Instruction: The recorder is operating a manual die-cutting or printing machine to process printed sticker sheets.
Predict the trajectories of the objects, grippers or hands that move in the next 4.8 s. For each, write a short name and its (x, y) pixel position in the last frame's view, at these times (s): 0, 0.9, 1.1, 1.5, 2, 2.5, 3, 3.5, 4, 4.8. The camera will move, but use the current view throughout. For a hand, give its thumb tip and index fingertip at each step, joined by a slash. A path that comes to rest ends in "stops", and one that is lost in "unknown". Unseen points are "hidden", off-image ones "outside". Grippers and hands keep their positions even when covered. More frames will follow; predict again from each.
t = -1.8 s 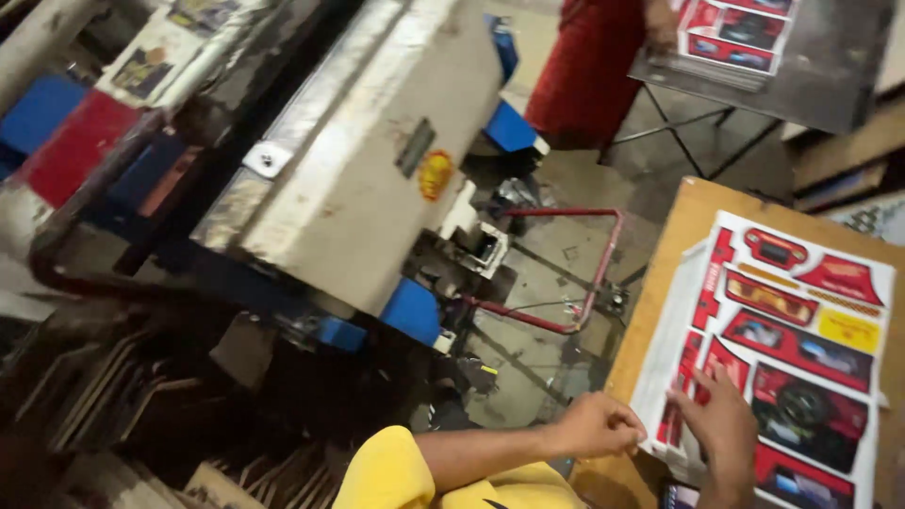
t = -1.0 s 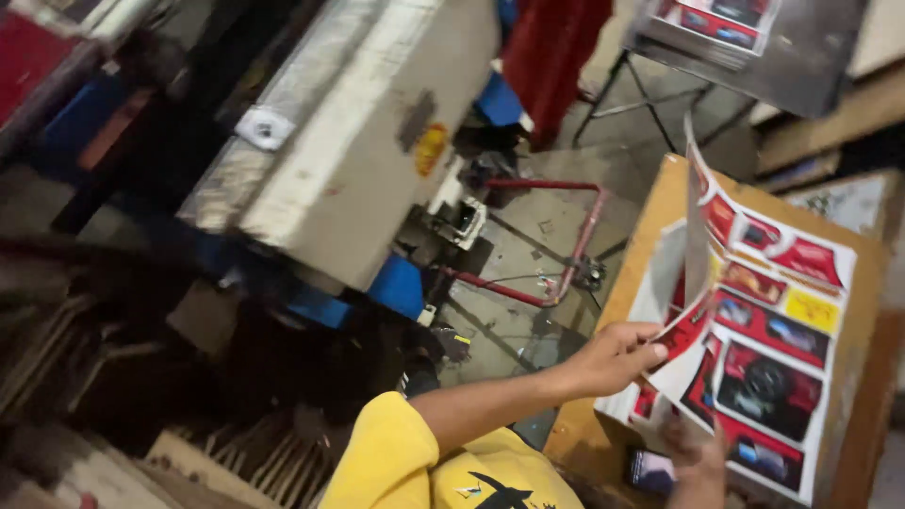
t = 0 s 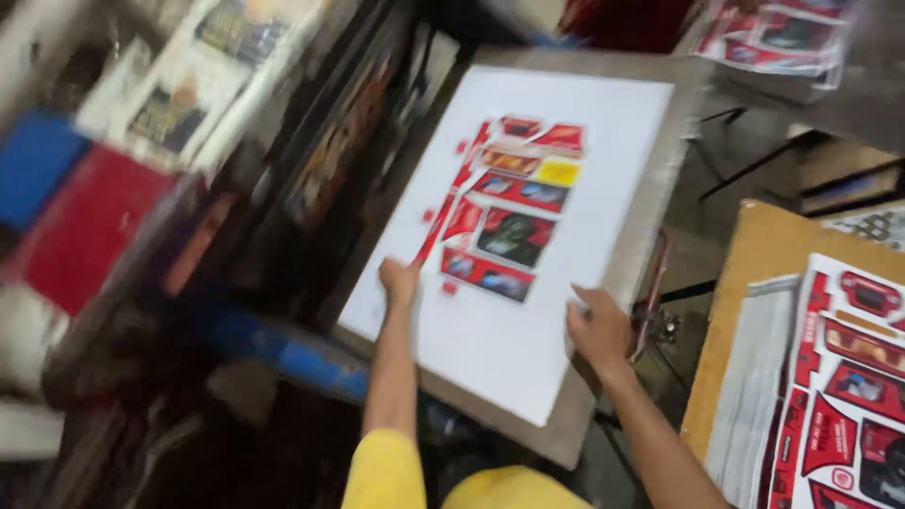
red car sticker sheet: (506, 209) hidden hidden hidden (788, 14) (788, 14) (788, 14) (788, 14) (788, 14) hidden
red car sticker sheet: (855, 396) (817, 390) (825, 391) (766, 340) (583, 193) (500, 205) hidden hidden hidden (783, 26)
red car sticker sheet: hidden hidden hidden (877, 405) (877, 405) (877, 405) (881, 402) outside (839, 382) (517, 207)
left hand: (425, 261)/(408, 273) outside/(817, 508) (833, 500)/outside (829, 461)/(848, 451) (479, 256)/(485, 267) (420, 262)/(406, 261) (728, 486)/(732, 492) (837, 505)/outside (807, 467)/(812, 453) (433, 254)/(427, 257)
right hand: (576, 301)/(582, 287) (811, 473)/(830, 444) outside/(895, 481) (823, 491)/(811, 470) (608, 282)/(620, 261) (613, 321)/(616, 299) (765, 464)/(806, 435) (856, 508)/(860, 474) (824, 508)/(815, 474) (551, 289)/(555, 271)

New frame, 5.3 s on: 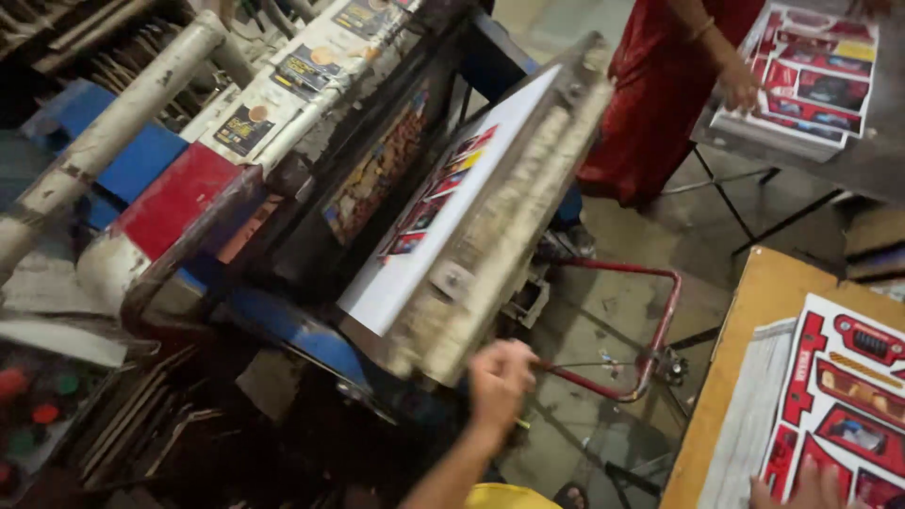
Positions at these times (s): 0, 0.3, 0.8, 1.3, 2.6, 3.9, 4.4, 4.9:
red car sticker sheet: (848, 417) (865, 436) (894, 478) (713, 344) hidden (782, 91) stops
red car sticker sheet: hidden hidden hidden (878, 444) (900, 467) (625, 250) (511, 228) (790, 77)
left hand: (516, 344)/(526, 356) outside outside (641, 385)/(642, 386) (649, 485)/(649, 482) (548, 310)/(551, 322) (438, 257)/(435, 262) (490, 332)/(497, 340)
right hand: (756, 468)/(796, 436) (744, 496)/(771, 468) outside (755, 446)/(746, 425) (752, 477)/(811, 458) (685, 366)/(683, 338) (536, 299)/(544, 282) (747, 453)/(766, 434)

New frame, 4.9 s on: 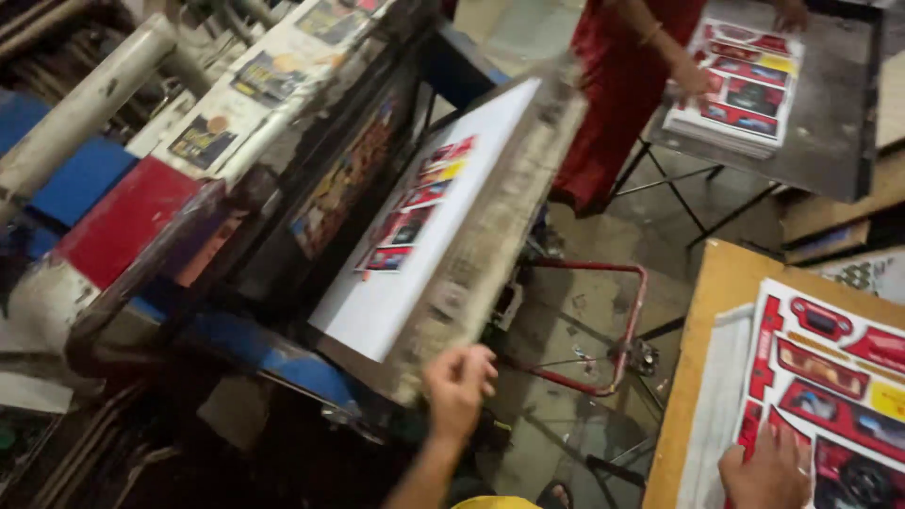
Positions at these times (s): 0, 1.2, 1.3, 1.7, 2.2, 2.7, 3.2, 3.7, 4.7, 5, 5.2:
red car sticker sheet: (834, 410) (867, 422) (896, 416) (559, 246) (462, 223) hidden hidden hidden (728, 96) stops
red car sticker sheet: hidden (809, 403) (809, 403) (809, 403) (809, 403) (809, 403) (838, 429) (744, 357) (470, 216) hidden hidden
red car sticker sheet: hidden hidden hidden hidden hidden hidden hidden (832, 411) (832, 411) (832, 411) (855, 434)
left hand: (484, 348)/(490, 355) outside/(880, 497) (868, 493)/(873, 471) (471, 275)/(470, 284) (391, 270)/(382, 276) (629, 447)/(630, 442) (775, 491)/outside (703, 419)/(709, 420) (402, 270)/(397, 268) (551, 387)/(555, 391) (678, 478)/(680, 478)
right hand: (729, 442)/(745, 422) outside outside/(879, 503) (578, 305)/(589, 288) (545, 311)/(552, 281) (714, 467)/(755, 431) (784, 496)/(802, 467) (772, 496)/(766, 463) (595, 325)/(600, 301) (731, 440)/(776, 420) (732, 466)/(768, 434)

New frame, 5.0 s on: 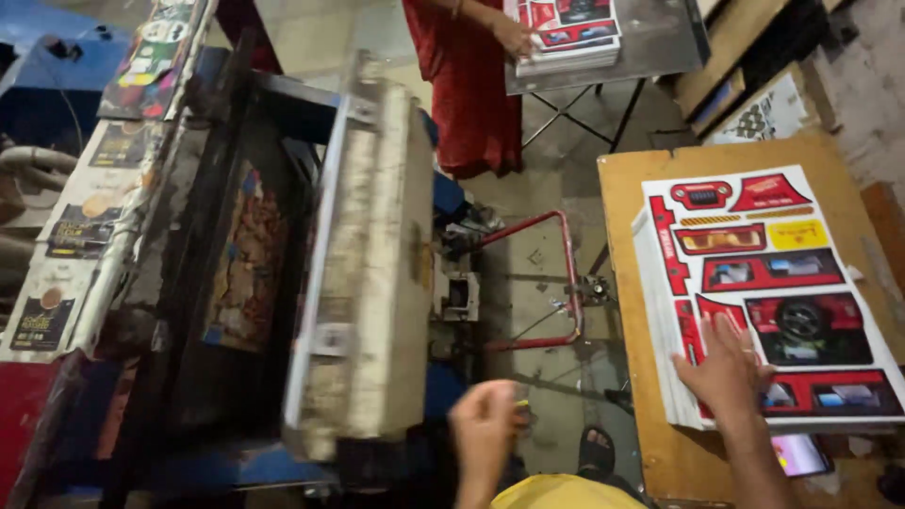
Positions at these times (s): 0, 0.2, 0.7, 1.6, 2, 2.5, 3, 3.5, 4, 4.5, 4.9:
red car sticker sheet: (756, 290) (775, 291) (798, 290) (409, 237) (381, 253) hidden hidden hidden (553, 40) stops
red car sticker sheet: hidden hidden hidden (745, 282) (745, 282) (745, 282) (751, 283) (723, 267) (588, 271) (408, 252) (554, 16)
left hand: (489, 388)/(496, 388) (639, 411)/(642, 409) (730, 371)/(740, 372) (367, 309)/(374, 320) (353, 326)/(351, 338) outside (716, 420)/(711, 438) (711, 351)/(718, 354) (517, 376)/(527, 387) (342, 331)/(338, 342) (341, 358)/(344, 356)
right hand: (676, 349)/(704, 312) (693, 368)/(709, 323) (777, 376)/(788, 337) (460, 291)/(464, 268) (444, 309)/(440, 284) (640, 356)/(654, 328) (706, 387)/(712, 353) (830, 391)/(869, 374) (651, 369)/(651, 331) (431, 322)/(435, 287) (627, 342)/(639, 310)

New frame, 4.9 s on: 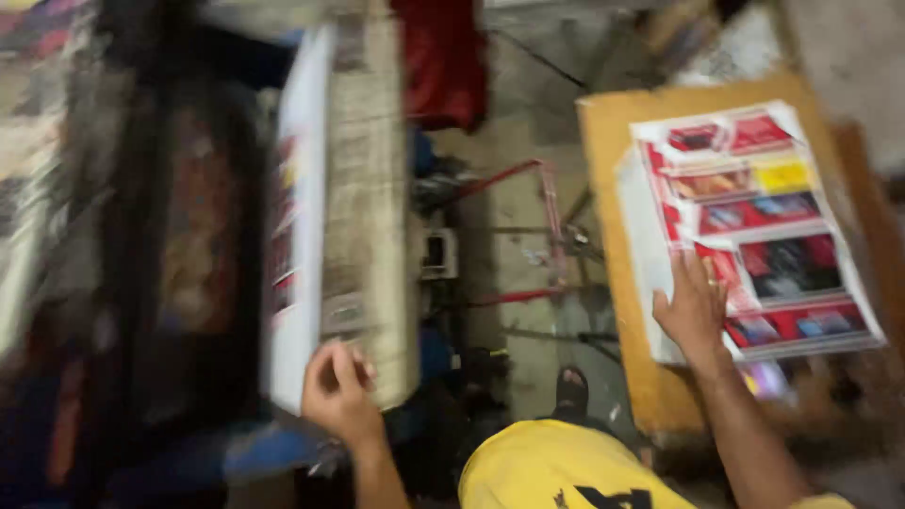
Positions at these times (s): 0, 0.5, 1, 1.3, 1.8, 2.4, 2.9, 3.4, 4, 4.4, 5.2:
red car sticker sheet: (756, 233) (754, 236) (752, 228) (628, 222) (365, 222) (247, 267) (247, 267) (247, 267) (247, 267) (247, 267) hidden
red car sticker sheet: hidden hidden (811, 246) (811, 246) (811, 246) (735, 221) (750, 220) (744, 232) (416, 190) (371, 214) hidden
red car sticker sheet: hidden hidden hidden hidden hidden hidden hidden (778, 213) (778, 213) (778, 213) (767, 238)
left hand: (357, 341)/(360, 338) (693, 367)/(694, 370) (718, 302)/(728, 298) (585, 295)/(588, 273) (342, 278)/(345, 285) (342, 348)/(351, 345) (702, 370)/(706, 375) (703, 307)/(699, 309) (377, 293)/(391, 298) (334, 288)/(337, 296) (626, 360)/(629, 357)
right hand: (652, 296)/(665, 263) (712, 324)/(728, 286) (823, 335)/(854, 314) (687, 289)/(664, 279) (444, 264)/(448, 234) (641, 286)/(649, 263) (692, 317)/(700, 284) (800, 320)/(820, 302) (506, 262)/(497, 237) (439, 273)/(434, 250) (678, 322)/(687, 292)

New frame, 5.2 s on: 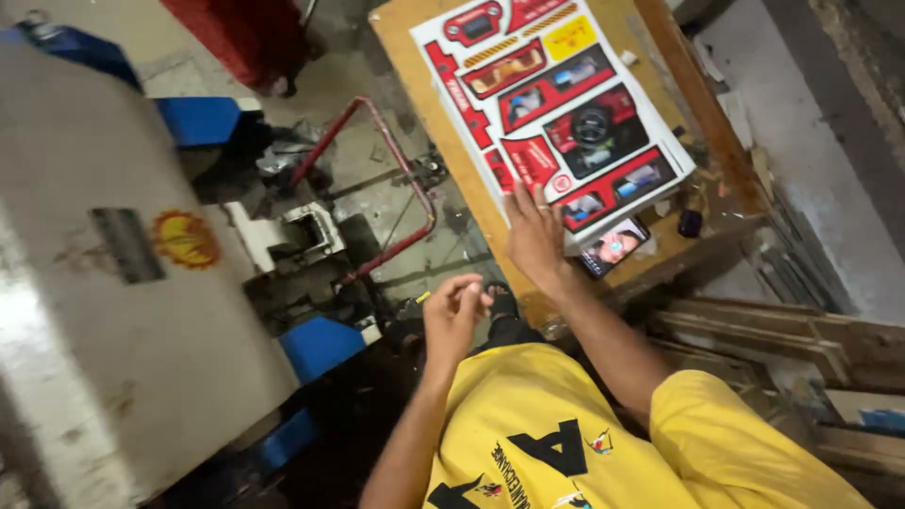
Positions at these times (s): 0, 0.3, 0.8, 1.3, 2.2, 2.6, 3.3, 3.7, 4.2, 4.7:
red car sticker sheet: (554, 113) (559, 101) (521, 103) (213, 171) hidden hidden hidden outside hidden hidden
red car sticker sheet: hidden hidden (593, 104) (593, 104) (593, 104) (550, 113) (489, 121) (215, 201) (261, 203) hidden
left hand: (472, 285)/(476, 280) (532, 251)/(539, 247) (469, 199)/(480, 189) (212, 310)/(232, 311) (337, 400)/(365, 341) (579, 420)/(615, 386) (472, 203)/(484, 200) (172, 372)/(192, 366) (196, 335)/(201, 354) (272, 341)/(279, 342)
right hand: (518, 223)/(515, 191) (524, 210)/(517, 191) (597, 196)/(609, 174) (321, 234)/(304, 205) (464, 218)/(457, 194) (521, 221)/(523, 182) (597, 185)/(608, 169) (311, 272)/(288, 241) (271, 286)/(261, 260) (460, 205)/(455, 177)

